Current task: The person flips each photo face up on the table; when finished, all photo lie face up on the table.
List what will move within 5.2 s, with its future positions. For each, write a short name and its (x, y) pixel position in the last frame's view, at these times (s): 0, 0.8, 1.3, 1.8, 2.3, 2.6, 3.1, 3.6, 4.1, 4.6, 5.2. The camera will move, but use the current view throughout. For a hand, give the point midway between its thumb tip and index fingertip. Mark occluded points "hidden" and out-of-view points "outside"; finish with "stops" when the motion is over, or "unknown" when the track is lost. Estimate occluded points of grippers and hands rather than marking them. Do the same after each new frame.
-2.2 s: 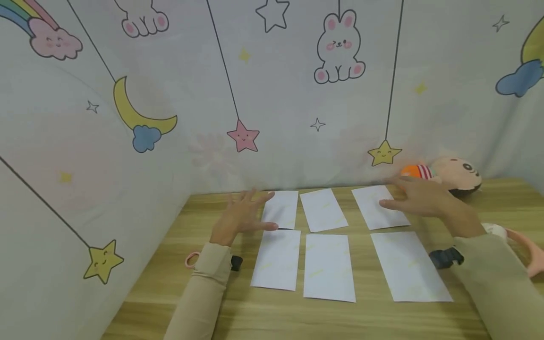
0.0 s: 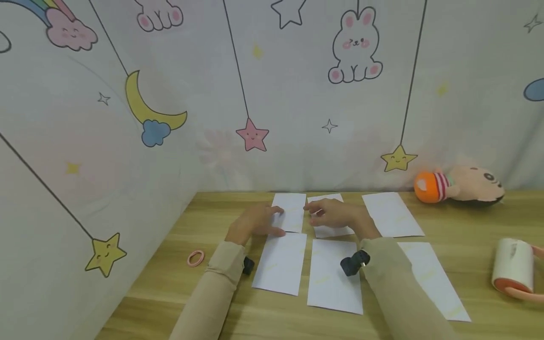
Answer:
sunset photo: (289, 212) (288, 210) (288, 208) (288, 206) (290, 203) (290, 198) (286, 199) (282, 201) (276, 202) (277, 201) (281, 209)
left hand: (279, 221) (279, 221) (279, 218) (281, 218) (287, 210) (289, 202) (285, 203) (277, 206) (270, 205) (264, 207) (261, 217)
right hand: (301, 214) (296, 216) (295, 214) (295, 213) (294, 199) (295, 195) (288, 205) (282, 214) (275, 223) (281, 218) (285, 216)

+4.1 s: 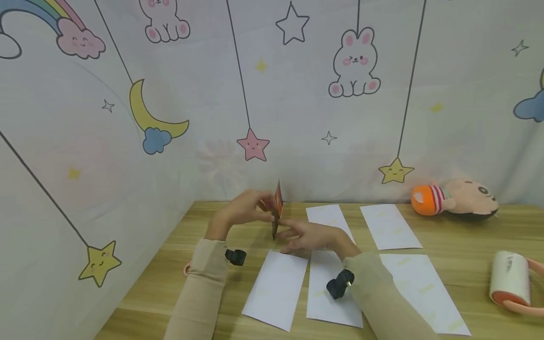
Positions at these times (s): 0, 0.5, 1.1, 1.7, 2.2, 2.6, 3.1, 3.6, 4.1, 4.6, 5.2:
sunset photo: (277, 210) (277, 210) (282, 218) (281, 224) (282, 225) (288, 227) stops
left hand: (270, 214) (264, 216) (261, 225) (259, 232) (271, 229) (288, 223) (304, 219) (311, 224) (316, 227) (318, 231) (318, 233)
right hand: (274, 231) (281, 227) (284, 225) (288, 225) (301, 220) (314, 217) (327, 215) (335, 215) (337, 216) (337, 218) (339, 221)

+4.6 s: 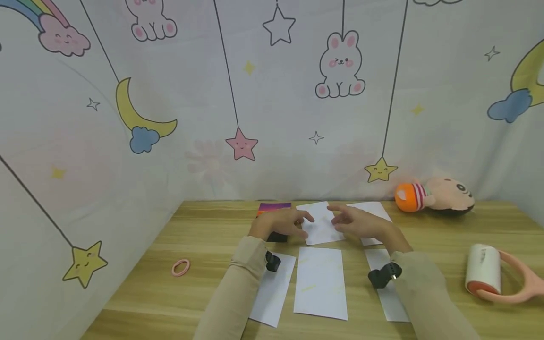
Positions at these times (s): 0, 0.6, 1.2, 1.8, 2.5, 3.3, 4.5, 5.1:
left hand: (306, 229) (306, 231) (311, 233) (311, 232) (311, 230) (312, 226) (308, 203) (307, 218)
right hand: (325, 216) (326, 219) (331, 222) (333, 221) (333, 221) (332, 208) (325, 205) (330, 212)

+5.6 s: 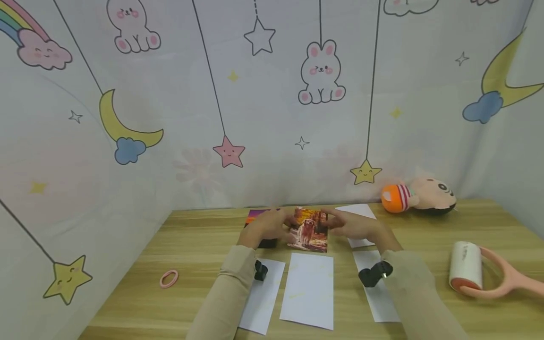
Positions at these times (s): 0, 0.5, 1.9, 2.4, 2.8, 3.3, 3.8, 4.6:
left hand: (292, 232) (290, 235) (288, 234) (291, 230) (294, 227) (310, 223) (333, 223) (341, 224)
right hand: (319, 220) (323, 217) (328, 216) (325, 216) (328, 213) (345, 209) (360, 215) (365, 216)

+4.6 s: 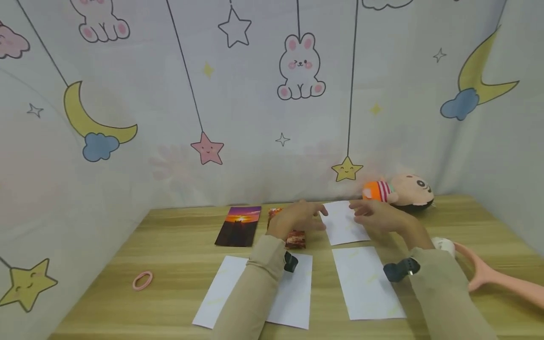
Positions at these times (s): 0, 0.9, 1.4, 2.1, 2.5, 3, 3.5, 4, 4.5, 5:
man's portrait photo: (345, 222) (343, 222) (343, 222) (343, 221) (342, 221) (344, 218) (341, 213) (340, 214) (338, 213) (330, 220)
left hand: (321, 221) (327, 229) (329, 231) (330, 228) (331, 227) (330, 223) (330, 227) (334, 215) (336, 209) (324, 204)
right hand: (345, 213) (343, 219) (342, 220) (350, 218) (350, 220) (352, 212) (348, 204) (345, 198) (342, 195) (341, 205)

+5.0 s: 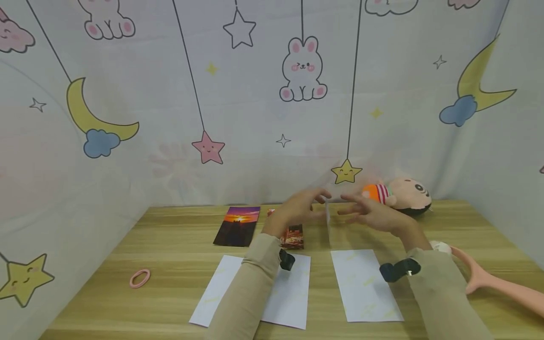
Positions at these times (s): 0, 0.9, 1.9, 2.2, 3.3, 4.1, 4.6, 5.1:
man's portrait photo: (329, 221) (339, 227) stops
left hand: (323, 205) (318, 222) (307, 223) (289, 222) (217, 266) (217, 275) stops
right hand: (340, 207) (339, 217) (330, 216) (319, 219) (240, 258) (233, 261) stops

